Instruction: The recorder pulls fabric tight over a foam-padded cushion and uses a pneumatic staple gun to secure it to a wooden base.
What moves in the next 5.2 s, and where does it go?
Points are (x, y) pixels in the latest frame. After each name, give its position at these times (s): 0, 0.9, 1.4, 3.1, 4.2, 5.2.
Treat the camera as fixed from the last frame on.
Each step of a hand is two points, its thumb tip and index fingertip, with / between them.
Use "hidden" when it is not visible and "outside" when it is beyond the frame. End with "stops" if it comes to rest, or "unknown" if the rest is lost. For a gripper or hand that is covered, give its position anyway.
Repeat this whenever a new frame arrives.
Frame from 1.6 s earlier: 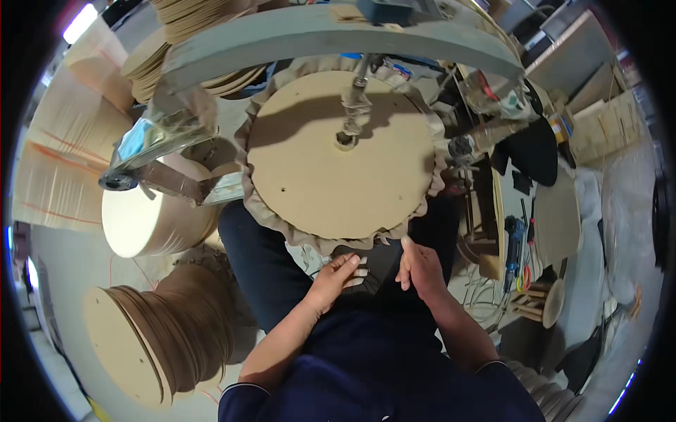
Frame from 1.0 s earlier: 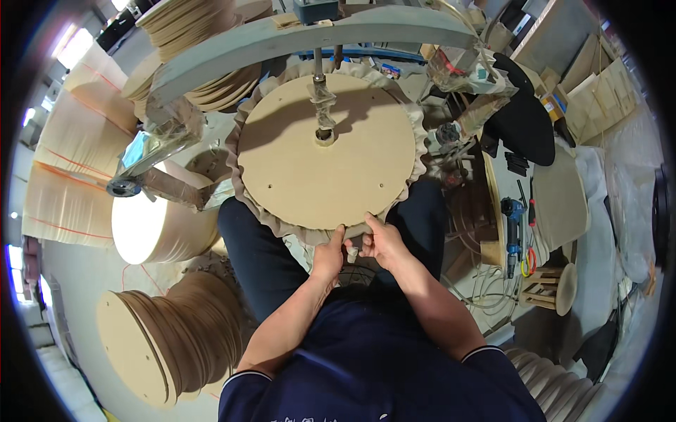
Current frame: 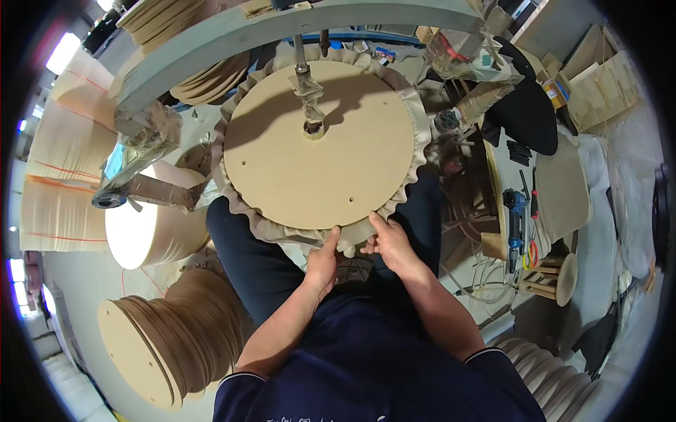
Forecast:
left hand: (336, 227)/(344, 231) (330, 224)/(340, 235) (306, 229)/(315, 229) (325, 226)/(336, 235) (311, 239)/(316, 256) (334, 230)/(338, 232)
right hand: (373, 209)/(364, 222) (366, 214)/(359, 225) (358, 223)/(348, 241) (368, 212)/(355, 218) (353, 239)/(350, 253) (379, 204)/(366, 213)

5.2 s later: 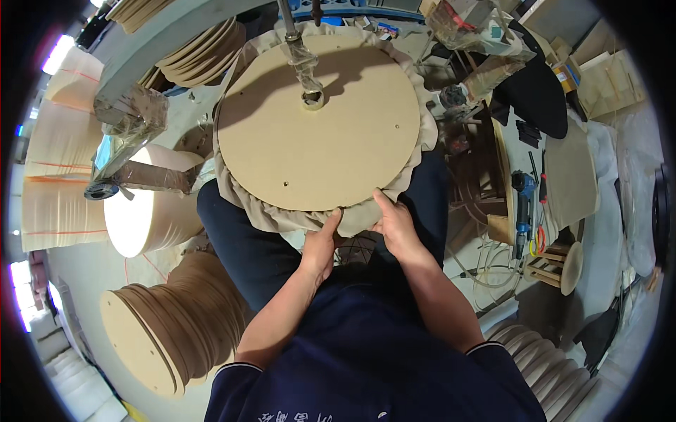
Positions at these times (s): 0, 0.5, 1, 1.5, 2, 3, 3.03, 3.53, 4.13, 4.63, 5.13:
left hand: (333, 213)/(338, 215) (300, 219)/(310, 221) (316, 222)/(327, 226) (329, 214)/(339, 219) (329, 213)/(331, 217) (320, 219)/(331, 223) (317, 220)/(327, 224) (330, 212)/(338, 219) (318, 211)/(328, 221) (298, 222)/(310, 233) (322, 219)/(331, 240)
right hand: (380, 186)/(366, 195) (347, 225)/(344, 242) (355, 220)/(352, 243) (366, 203)/(359, 220) (367, 199)/(352, 212) (366, 208)/(362, 226) (363, 212)/(361, 231) (360, 202)/(351, 216) (362, 197)/(350, 212) (349, 225)/(341, 244) (363, 209)/(354, 224)

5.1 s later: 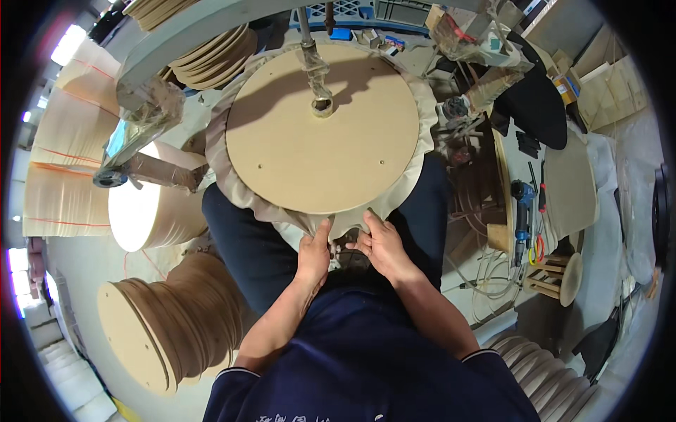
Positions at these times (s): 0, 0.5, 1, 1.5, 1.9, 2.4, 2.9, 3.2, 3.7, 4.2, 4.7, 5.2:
left hand: (326, 219)/(334, 239) (326, 213)/(336, 225) (309, 220)/(320, 228) (324, 218)/(334, 232) (331, 210)/(341, 215) (314, 215)/(326, 225) (313, 214)/(321, 236) (319, 209)/(327, 221) (305, 219)/(312, 242) (328, 207)/(338, 215) (302, 224)/(313, 237) (305, 225)/(316, 234)
right hand: (366, 210)/(358, 224) (368, 198)/(356, 209) (354, 220)/(346, 240) (363, 215)/(355, 231) (369, 195)/(359, 211) (358, 216)/(351, 237) (363, 211)/(362, 233) (363, 206)/(356, 227) (365, 216)/(363, 239) (372, 196)/(361, 212) (363, 213)/(349, 225) (388, 214)/(383, 230)

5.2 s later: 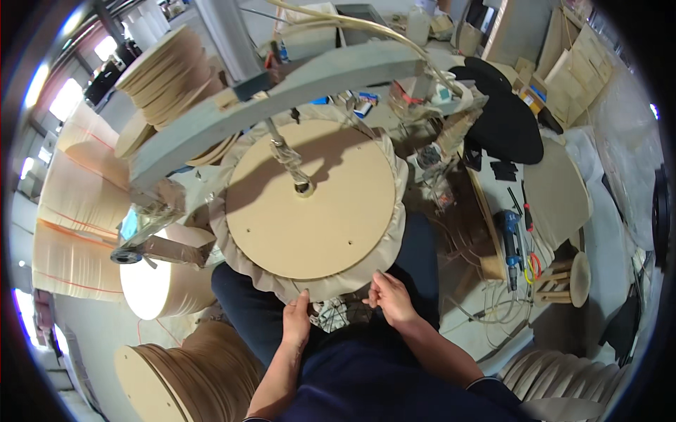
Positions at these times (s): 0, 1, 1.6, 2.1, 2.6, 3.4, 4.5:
blue pneumatic staple gun: (509, 234) (509, 234) (509, 234) (509, 234) (509, 234) (509, 229) (385, 255)
left hand: (304, 291)/(315, 298) (165, 244)/(153, 231) (176, 237)/(170, 230) (335, 290)/(338, 272) (326, 256)/(325, 254) (335, 250)/(334, 248) (355, 238)/(349, 241)
right hand: (377, 272)/(374, 287) (396, 276)/(410, 252) (381, 275)/(391, 253) (380, 279)/(389, 257) (379, 277)/(388, 255) (504, 246)/(519, 236) (383, 274)/(391, 267)

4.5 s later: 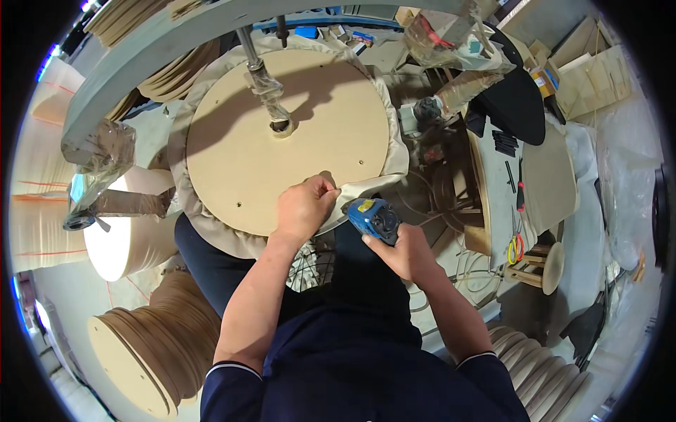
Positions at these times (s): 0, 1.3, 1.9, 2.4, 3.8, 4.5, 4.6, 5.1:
blue pneumatic staple gun: (373, 219) (374, 226) (403, 223) (371, 228) (364, 210) (365, 235) (364, 231) (390, 224)
left hand: (336, 193)/(329, 194) (339, 196)/(325, 196) (342, 214)/(348, 194) (337, 199)/(324, 200) (338, 196)/(331, 189) (329, 205)/(317, 205) (330, 203)/(318, 203) (340, 224)/(343, 202)
right hand: (368, 240)/(376, 230) (367, 244)/(375, 234) (392, 237)/(392, 241) (365, 245)/(372, 235) (361, 229)/(371, 227) (359, 254)/(367, 241) (356, 249)/(365, 237) (379, 237)/(388, 248)

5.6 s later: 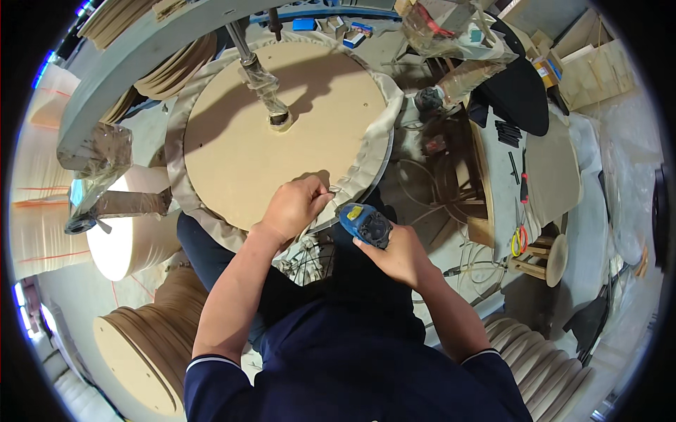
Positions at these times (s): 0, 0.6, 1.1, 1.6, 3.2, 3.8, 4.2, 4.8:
blue pneumatic staple gun: (367, 225) (391, 219) (367, 222) (395, 222) (471, 254) (481, 230) (427, 215) (469, 193)
left hand: (331, 197)/(321, 195) (336, 212)/(344, 192) (336, 195)/(323, 194) (339, 216)/(344, 193) (400, 253)/(405, 241) (422, 259)/(423, 233) (399, 248)/(399, 219) (411, 253)/(410, 255)
right hand: (359, 244)/(367, 231) (379, 235)/(387, 237) (361, 240)/(368, 227) (384, 235)/(391, 245) (452, 265)/(451, 260) (478, 246)/(464, 235) (424, 230)/(416, 232) (487, 185)/(462, 186)

